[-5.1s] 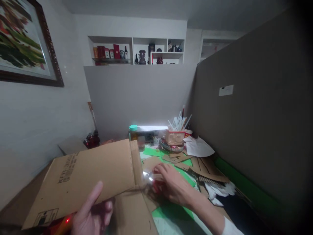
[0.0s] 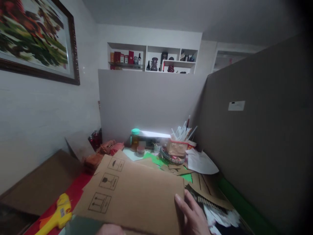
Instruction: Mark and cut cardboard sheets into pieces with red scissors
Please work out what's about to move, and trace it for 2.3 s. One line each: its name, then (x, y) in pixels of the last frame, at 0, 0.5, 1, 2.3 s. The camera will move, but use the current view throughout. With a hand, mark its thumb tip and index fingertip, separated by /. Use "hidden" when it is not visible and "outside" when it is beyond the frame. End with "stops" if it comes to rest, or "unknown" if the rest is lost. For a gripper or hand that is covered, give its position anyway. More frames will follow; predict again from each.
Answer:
cardboard sheet with printed text: (126, 198) (142, 216) (132, 193) hidden
cardboard piece with three shipping symbols: (167, 170) (157, 175) (182, 169) (145, 189)
plain creased cardboard piece: (107, 182) (141, 186) (169, 189) (142, 223)

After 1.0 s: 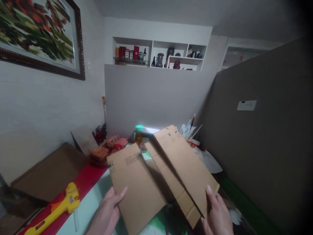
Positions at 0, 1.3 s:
cardboard piece with three shipping symbols: (186, 166) (149, 183)
plain creased cardboard piece: (172, 185) (146, 214)
left hand: (126, 184)/(120, 176) (121, 175)/(122, 169)
right hand: (204, 182)/(204, 185) (183, 187)/(181, 180)

